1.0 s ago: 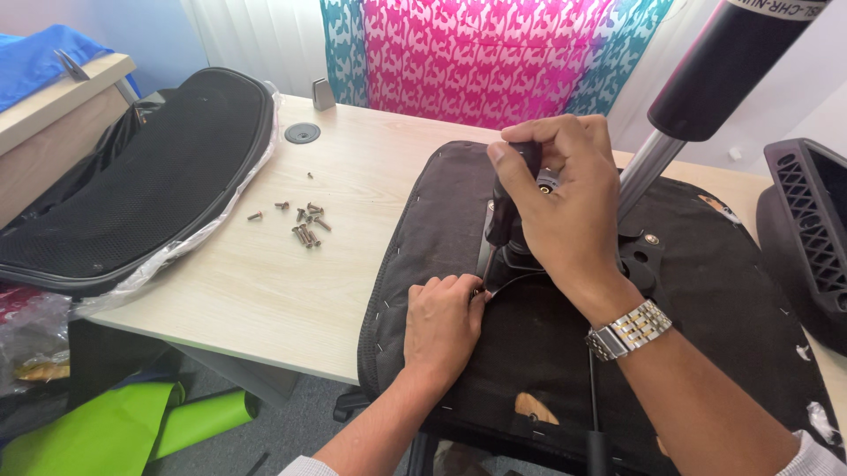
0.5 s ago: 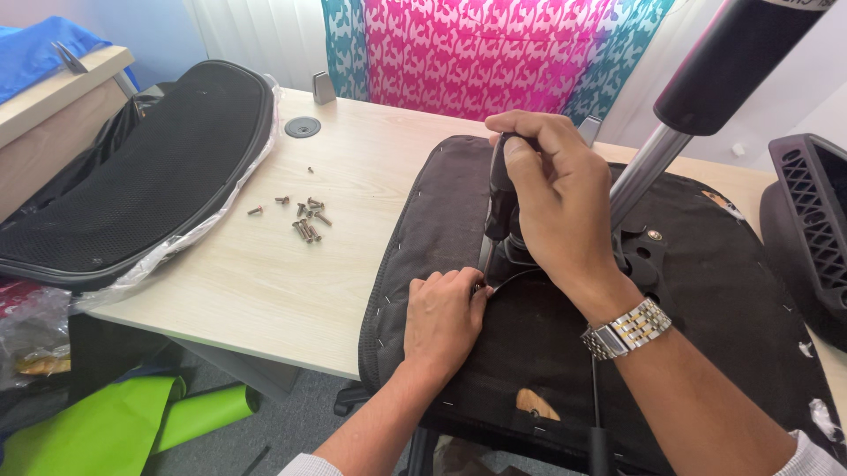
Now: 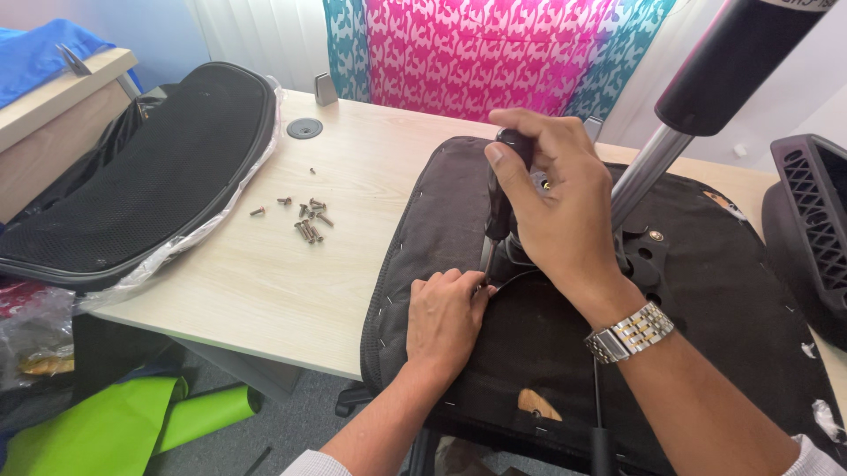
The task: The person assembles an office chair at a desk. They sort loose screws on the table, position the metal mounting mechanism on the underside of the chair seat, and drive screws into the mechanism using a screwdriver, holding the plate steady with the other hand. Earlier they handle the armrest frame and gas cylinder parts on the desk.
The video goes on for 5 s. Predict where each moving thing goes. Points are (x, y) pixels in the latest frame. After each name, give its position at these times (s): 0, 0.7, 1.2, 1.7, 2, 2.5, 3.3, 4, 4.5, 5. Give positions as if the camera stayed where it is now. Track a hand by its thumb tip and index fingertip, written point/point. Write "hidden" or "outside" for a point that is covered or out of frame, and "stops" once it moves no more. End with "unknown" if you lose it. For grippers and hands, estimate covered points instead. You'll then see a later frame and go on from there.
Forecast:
right hand: (492, 150)/(493, 121) (486, 154)/(483, 144) (475, 162)/(485, 142) (485, 159)/(490, 133) (483, 153)/(489, 132) (492, 152)/(489, 134) (482, 159)/(482, 132) (499, 151)/(502, 128) (493, 149)/(495, 128) (510, 147)/(506, 128)

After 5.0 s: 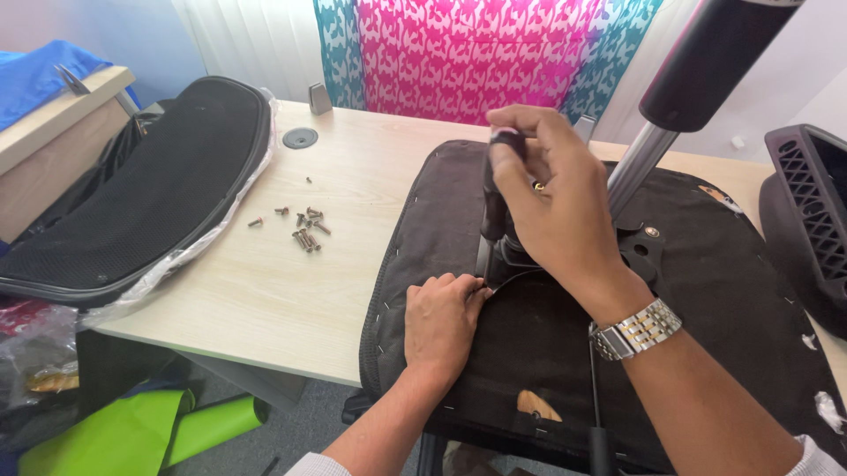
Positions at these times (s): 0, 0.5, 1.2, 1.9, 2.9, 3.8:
black-handled screwdriver: (494, 214) (492, 215) (493, 215) (494, 216) (681, 225) (695, 326)
right hand: (496, 150)/(491, 131) (491, 150)/(484, 124) (484, 155)/(487, 122) (480, 166)/(488, 126) (760, 170)/(771, 153) (787, 334)/(778, 337)

